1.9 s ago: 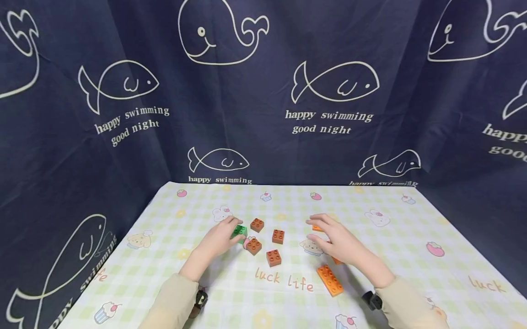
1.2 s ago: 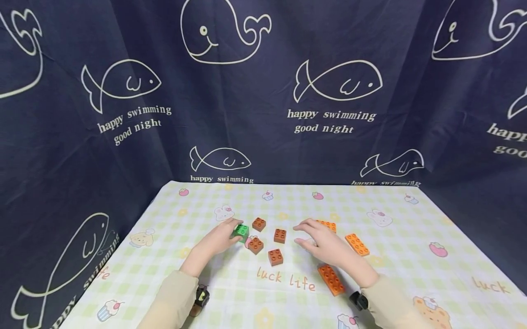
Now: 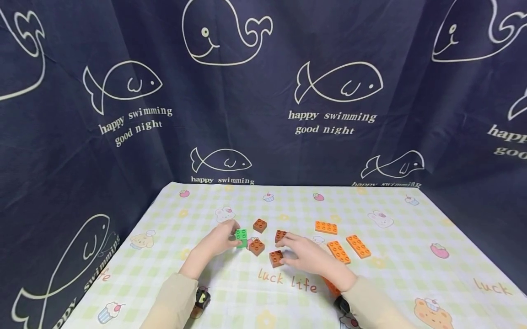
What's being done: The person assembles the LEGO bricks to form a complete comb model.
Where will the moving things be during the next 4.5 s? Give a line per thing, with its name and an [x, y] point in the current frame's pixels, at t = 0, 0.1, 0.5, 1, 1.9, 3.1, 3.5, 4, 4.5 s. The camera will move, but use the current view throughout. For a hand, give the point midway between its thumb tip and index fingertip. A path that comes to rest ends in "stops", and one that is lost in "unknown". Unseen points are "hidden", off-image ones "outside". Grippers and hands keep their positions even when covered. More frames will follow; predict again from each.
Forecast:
green square brick: [241, 238] [241, 238] [241, 238] [242, 238] [241, 241] [255, 250] [260, 252] [267, 255] [274, 255]
brown square brick: [277, 259] [277, 259] [276, 258] [277, 260] [280, 259] [295, 252] [297, 251] [301, 245] [307, 244]
brown square brick: [256, 247] [256, 247] [256, 247] [256, 247] [256, 247] [266, 248] [270, 248] [272, 246] hidden
left hand: [245, 238] [245, 238] [246, 239] [247, 240] [247, 244] [260, 252] [265, 254] [273, 257] [280, 258]
right hand: [283, 255] [282, 257] [281, 259] [282, 261] [285, 262] [298, 254] [301, 253] [307, 248] [312, 247]

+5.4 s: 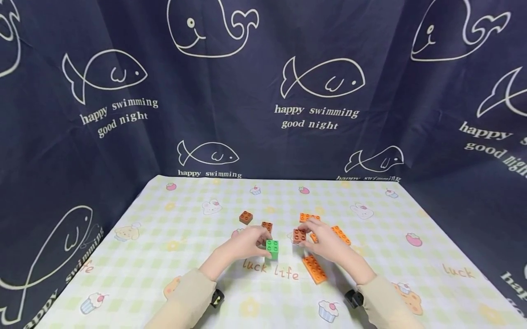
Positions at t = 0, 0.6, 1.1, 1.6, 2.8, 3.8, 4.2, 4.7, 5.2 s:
green square brick: [272, 249] [274, 252] [274, 252] [274, 252] [274, 254] [275, 258] stops
brown square brick: [299, 236] [300, 236] [295, 238] [291, 237] [277, 243] [275, 245] stops
right hand: [304, 238] [304, 239] [301, 239] [296, 239] [281, 245] [279, 248] stops

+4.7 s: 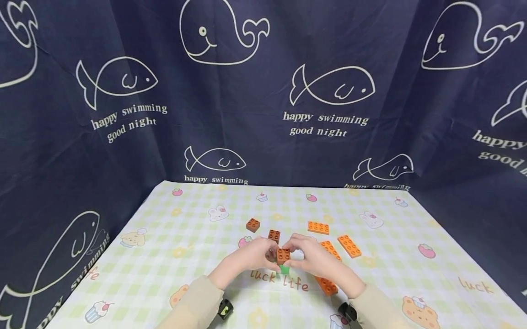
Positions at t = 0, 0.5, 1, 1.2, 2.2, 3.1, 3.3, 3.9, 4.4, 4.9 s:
left hand: [285, 267] [286, 267] [286, 266] [286, 266] [285, 266] [285, 263] [286, 261] [287, 257] stops
right hand: [287, 259] [287, 259] [287, 259] [287, 259] [298, 254] [313, 255] [316, 257] [323, 268] [324, 274] [325, 278]

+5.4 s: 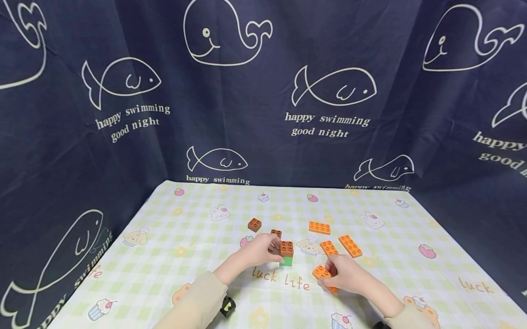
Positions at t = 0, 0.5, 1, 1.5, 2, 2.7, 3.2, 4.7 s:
long orange brick: [326, 278] [328, 268] [329, 257] [323, 248] [316, 244] [302, 243] [298, 244] [294, 245]
right hand: [328, 280] [330, 270] [330, 258] [323, 249] [316, 244] [302, 243] [298, 245] [294, 248]

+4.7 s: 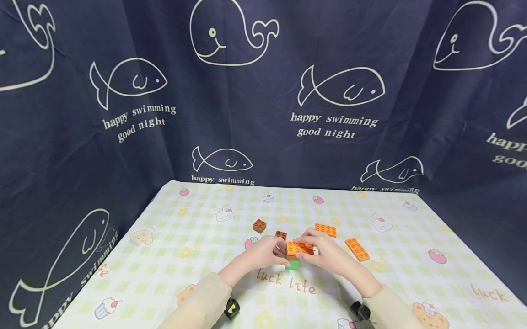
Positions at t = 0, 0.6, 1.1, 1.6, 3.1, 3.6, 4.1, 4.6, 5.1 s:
left hand: [294, 260] [294, 261] [294, 260] [294, 260] [295, 260] [295, 259] [295, 260] [295, 256] [282, 243]

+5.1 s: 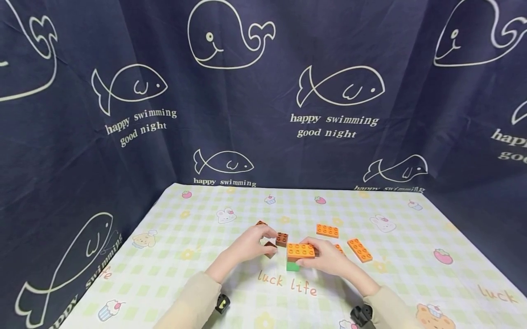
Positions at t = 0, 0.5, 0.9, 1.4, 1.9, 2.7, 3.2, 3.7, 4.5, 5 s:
brown square brick: [270, 249] [270, 249] [270, 249] [270, 249] [266, 247] [266, 246] [266, 242] [268, 241] [275, 234] [279, 233]
left hand: [282, 244] [275, 240] [276, 243] [275, 247] [273, 248] [273, 248] [273, 244] [274, 242] [280, 235] [285, 233]

